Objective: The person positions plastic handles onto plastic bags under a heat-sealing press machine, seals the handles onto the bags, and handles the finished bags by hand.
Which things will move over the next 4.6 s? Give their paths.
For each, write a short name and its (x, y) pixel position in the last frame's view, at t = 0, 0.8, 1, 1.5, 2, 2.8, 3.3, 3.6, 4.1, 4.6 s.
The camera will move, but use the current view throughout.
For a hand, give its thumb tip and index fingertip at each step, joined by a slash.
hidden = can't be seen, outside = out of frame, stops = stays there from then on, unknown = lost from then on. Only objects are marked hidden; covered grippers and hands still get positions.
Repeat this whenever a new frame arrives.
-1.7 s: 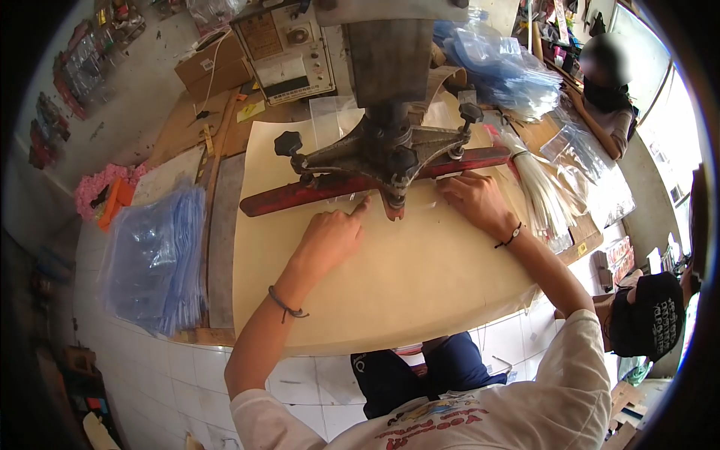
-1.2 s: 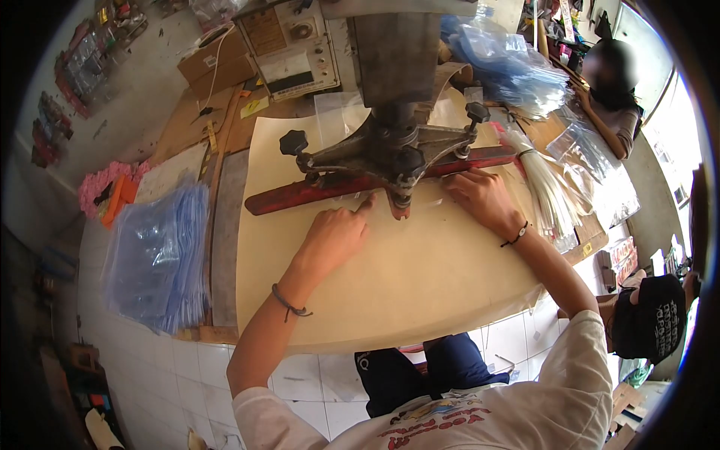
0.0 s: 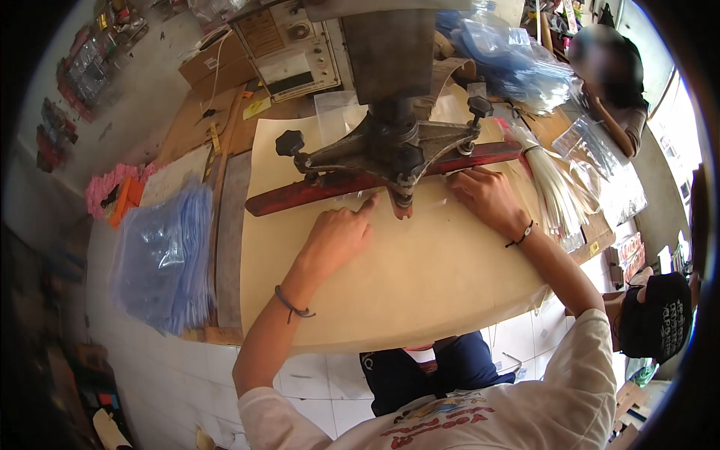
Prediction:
left hand: (362, 227)/(373, 194) (357, 225)/(369, 191) (359, 224)/(370, 192) (359, 223)/(370, 193) (360, 224)/(372, 196) (367, 272)/(368, 239) (343, 336)/(330, 315) (341, 336)/(331, 312) (340, 337)/(331, 311) (343, 343)/(332, 318)
right hand: (458, 192)/(459, 187) (457, 188)/(455, 184) (457, 190)/(455, 184) (459, 190)/(457, 184) (460, 190)/(459, 185) (479, 222)/(479, 217) (492, 269)/(490, 252) (503, 259)/(500, 252) (504, 254)/(502, 247) (501, 250)/(501, 243)

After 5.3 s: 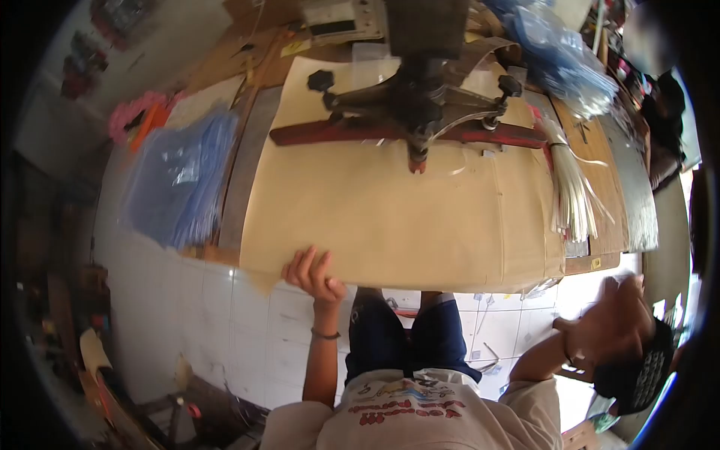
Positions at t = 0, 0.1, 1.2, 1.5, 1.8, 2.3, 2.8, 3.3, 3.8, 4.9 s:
left hand: (332, 281)/(327, 255) (330, 278)/(328, 251) (331, 276)/(325, 252) (329, 276)/(327, 251) (329, 275)/(325, 251) (329, 276)/(326, 252) (330, 280)/(326, 254) (331, 278)/(326, 254) (332, 282)/(327, 258) (358, 215)/(358, 203)
right hand: (574, 266)/(566, 259) (613, 336)/(607, 324) outside (600, 406)/(602, 387) (612, 209)/(599, 201) (579, 211)/(577, 204) (514, 222)/(514, 214) (519, 227)/(519, 218) (517, 232)/(516, 223) (484, 165)/(480, 153)

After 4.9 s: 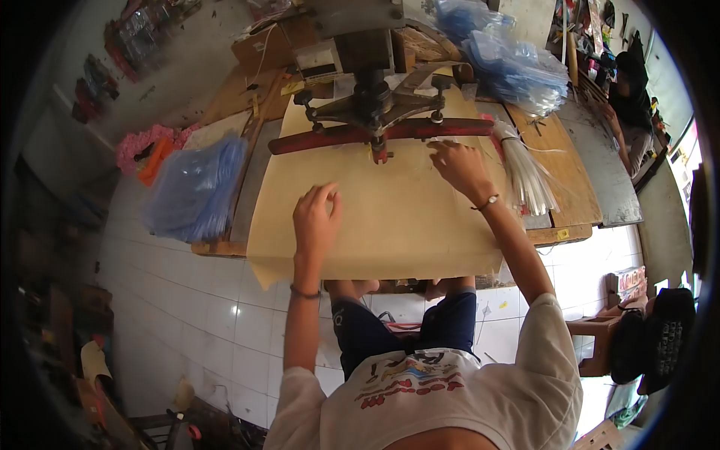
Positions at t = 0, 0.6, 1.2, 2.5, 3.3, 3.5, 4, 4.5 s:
clear plastic bag with handle: (347, 89) (384, 118) (394, 123) (339, 223) (354, 253) (359, 254) (385, 267) (384, 271)
left hand: (336, 196)/(336, 187) (356, 155)/(357, 152) (356, 158)/(353, 158) (386, 263)/(381, 259) (379, 281)/(364, 253) (393, 276)/(384, 252) (405, 303)/(407, 280) (329, 239)/(314, 217)
right hand: (435, 156)/(432, 148) (430, 152)/(427, 146) (428, 158)/(424, 153) (391, 177)/(387, 172) (430, 212)/(417, 206) (435, 261)/(429, 242) (438, 246)/(432, 238) (445, 227)/(444, 211)

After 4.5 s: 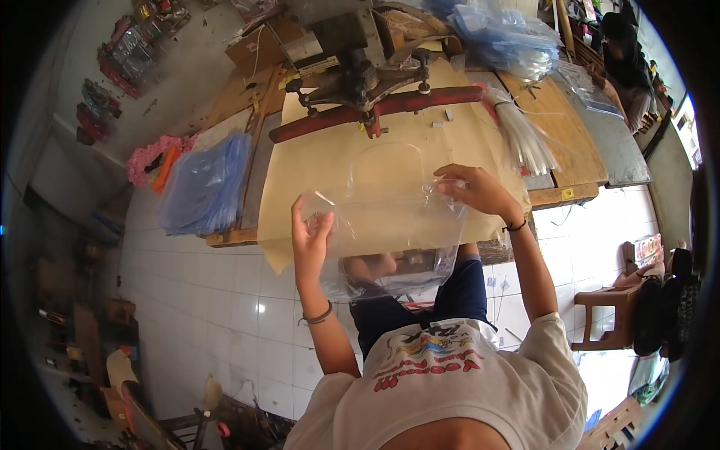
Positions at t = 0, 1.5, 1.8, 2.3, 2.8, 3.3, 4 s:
clear plastic bag with handle: (385, 238) (387, 204) (394, 215) (396, 221) stops
left hand: (330, 212)/(314, 194) (308, 184)/(303, 171) (327, 190)/(326, 188) (328, 190)/(328, 194) (329, 194)/(326, 192) (331, 191)/(333, 189) (332, 188)/(330, 189)
right hand: (441, 191)/(439, 177) (455, 179)/(470, 124) (443, 162)/(443, 157) (448, 166)/(441, 167) (447, 165)/(443, 162) (447, 160)/(445, 169) (433, 171)/(437, 167)

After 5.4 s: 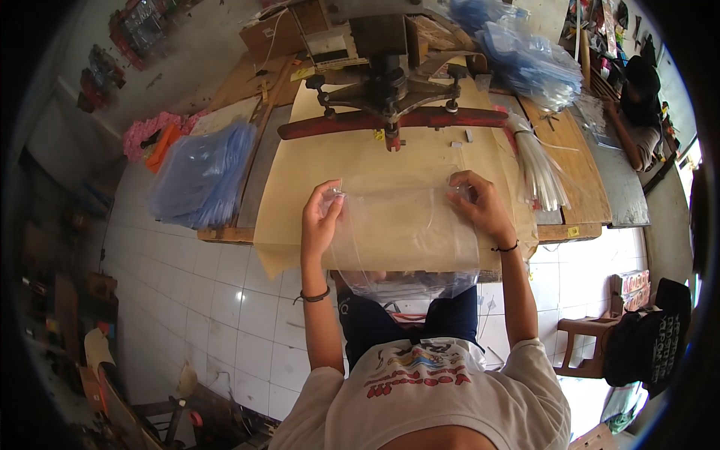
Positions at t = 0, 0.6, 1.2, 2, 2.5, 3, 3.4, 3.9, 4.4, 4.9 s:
clear plastic bag with handle: (403, 238) (404, 232) (404, 235) (403, 234) (403, 235) (402, 234) (402, 234) (406, 236) (480, 202) (616, 195)
left hand: (342, 199)/(338, 180) (338, 195)/(330, 176) (336, 195)/(334, 180) (341, 195)/(335, 184) (342, 196)/(336, 185) (343, 196)/(336, 184) (343, 193)/(336, 183) (341, 192)/(333, 180) (332, 195)/(330, 188) (451, 388)/(480, 231)
right hand: (451, 194)/(456, 187) (454, 194)/(462, 185) (452, 189)/(458, 176) (447, 193)/(452, 188) (445, 191)/(453, 189) (452, 190)/(455, 188) (455, 185)/(458, 179) (455, 186)/(459, 182) (582, 203)/(587, 199) (526, 270)/(551, 259)

